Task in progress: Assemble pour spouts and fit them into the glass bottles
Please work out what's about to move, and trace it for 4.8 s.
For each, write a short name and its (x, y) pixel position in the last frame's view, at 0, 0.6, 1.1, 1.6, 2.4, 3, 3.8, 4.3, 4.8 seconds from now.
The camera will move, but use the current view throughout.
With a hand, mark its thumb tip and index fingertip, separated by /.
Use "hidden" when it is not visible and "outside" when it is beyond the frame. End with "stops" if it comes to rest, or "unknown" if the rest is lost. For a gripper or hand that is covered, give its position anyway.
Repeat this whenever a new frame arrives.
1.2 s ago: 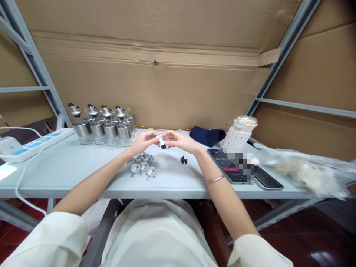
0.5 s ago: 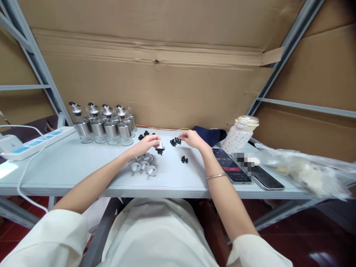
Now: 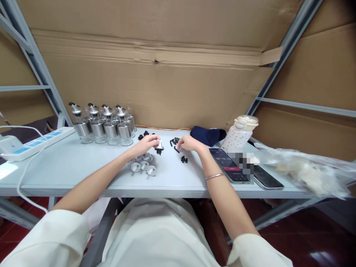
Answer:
black spout lever: (176, 149) (176, 150) (167, 139) (164, 138) (163, 138) (163, 138) (161, 135) stops
left hand: (159, 143)/(159, 145) (164, 144)/(162, 147) (164, 144)/(164, 143) (165, 145)/(160, 142) (164, 143)/(158, 138) (164, 144)/(163, 138) (161, 138)/(162, 135) (162, 138)/(162, 132) (160, 136)/(162, 131)
right hand: (175, 147)/(177, 147) (173, 147)/(175, 147) (168, 142)/(171, 141) (164, 142)/(169, 140) (163, 142)/(169, 139) (163, 141)/(167, 140) (161, 142)/(163, 137) (163, 135)/(164, 136) (162, 136)/(161, 134)

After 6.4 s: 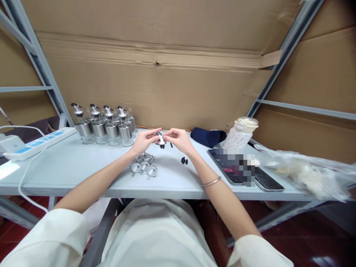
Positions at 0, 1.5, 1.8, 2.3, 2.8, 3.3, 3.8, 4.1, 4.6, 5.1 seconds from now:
silver pour spout with black stopper: (161, 142) (159, 140) (160, 141) (159, 139) (169, 158) (168, 165) (169, 165) (167, 164) (168, 165) (135, 139)
black spout lever: (160, 133) (159, 132) (160, 133) (160, 132) (170, 148) (169, 154) (170, 153) (170, 154) (169, 156) (134, 130)
left hand: (161, 138)/(161, 129) (160, 134)/(160, 128) (161, 136)/(162, 130) (159, 134)/(160, 131) (170, 151)/(174, 144) (171, 157)/(170, 151) (170, 157)/(168, 151) (170, 156)/(167, 152) (169, 157)/(167, 155) (136, 134)/(130, 132)
right hand: (162, 137)/(165, 138) (160, 139)/(165, 136) (163, 136)/(164, 135) (155, 146)/(163, 137) (171, 153)/(172, 153) (173, 159)/(170, 155) (174, 159)/(172, 157) (173, 161)/(171, 157) (163, 169)/(171, 163) (174, 161)/(176, 156)

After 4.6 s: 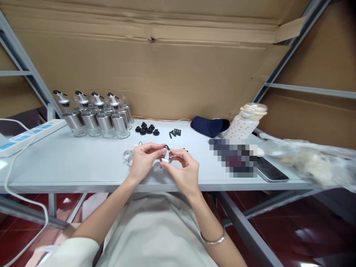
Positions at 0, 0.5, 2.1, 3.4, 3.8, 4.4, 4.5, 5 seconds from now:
silver pour spout with black stopper: (166, 158) (127, 131) hidden hidden hidden hidden (137, 104) hidden
black spout lever: (167, 148) (126, 120) hidden hidden hidden hidden hidden hidden
left hand: (167, 149)/(164, 147) (128, 125)/(121, 122) unknown
right hand: (161, 162)/(170, 156) (173, 153)/(175, 148) unknown

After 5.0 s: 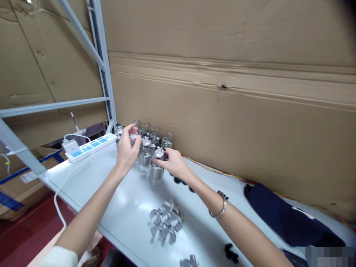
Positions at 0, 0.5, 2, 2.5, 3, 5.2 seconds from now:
glass bottle with steel sleeve: (164, 152) (164, 153) (158, 163) (158, 167) (158, 167) hidden
steel-sleeved bottle with spout: (157, 169) (166, 149) stops
left hand: (142, 135)/(138, 125) (157, 139)/(157, 136) (149, 148)/(150, 146) (143, 127)/(141, 129) (143, 136)/(140, 137) (135, 143)/(131, 143)
right hand: (154, 160)/(161, 160) (162, 144)/(166, 139) (155, 158)/(158, 150) (169, 156)/(170, 149) (182, 159)/(181, 155) unknown

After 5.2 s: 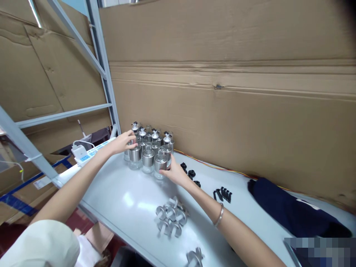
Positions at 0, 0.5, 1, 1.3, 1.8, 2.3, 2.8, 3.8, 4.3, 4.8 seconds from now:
silver pour spout with black stopper: hidden hidden hidden hidden (267, 174) (238, 191) (237, 191) (231, 197) (226, 197) (230, 195)
black spout lever: hidden hidden hidden hidden hidden (251, 181) (249, 182) (235, 186) (231, 188) (234, 187)
glass bottle with steel sleeve: hidden (160, 164) (159, 169) (168, 175) (219, 204) (223, 206) (221, 203) (218, 209) (217, 208) (219, 205)
left hand: (137, 145)/(134, 145) (141, 158)/(136, 140) (156, 161)/(155, 145) (174, 166)/(175, 160) (230, 206)/(232, 194) (231, 214)/(232, 208) (227, 182)/(228, 214) (227, 193)/(230, 217) (225, 193)/(233, 210) (238, 206)/(236, 199)

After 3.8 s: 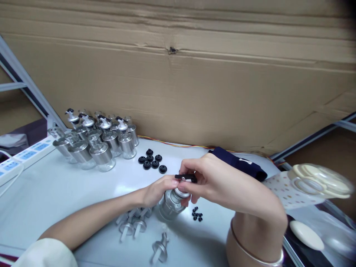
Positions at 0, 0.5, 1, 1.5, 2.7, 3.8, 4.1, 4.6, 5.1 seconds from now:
silver pour spout with black stopper: (183, 190) (179, 190) (182, 187) (134, 146) (108, 140) (111, 139) stops
black spout lever: (186, 177) (182, 181) (186, 179) (135, 137) hidden (110, 133) stops
glass bottle with steel sleeve: (172, 205) (171, 204) (171, 203) (127, 168) hidden (113, 147) stops
bare silver pour spout: hidden hidden hidden (141, 211) (141, 211) (177, 211) (185, 199) (180, 199) (172, 195)
left hand: (182, 181)/(186, 203) (180, 183)/(189, 195) (190, 199)/(192, 183) (146, 159)/(140, 147) (114, 143)/(120, 135) (171, 209)/(176, 217) (178, 195)/(181, 196) (176, 198)/(175, 193) (177, 191)/(170, 195)
right hand: (179, 186)/(185, 192) (179, 191)/(181, 194) (182, 185)/(175, 188) (197, 158)/(195, 148) (188, 158)/(183, 154) (208, 172)/(203, 177) (199, 188)/(195, 192) (186, 189)/(185, 195) (188, 188)/(182, 192)

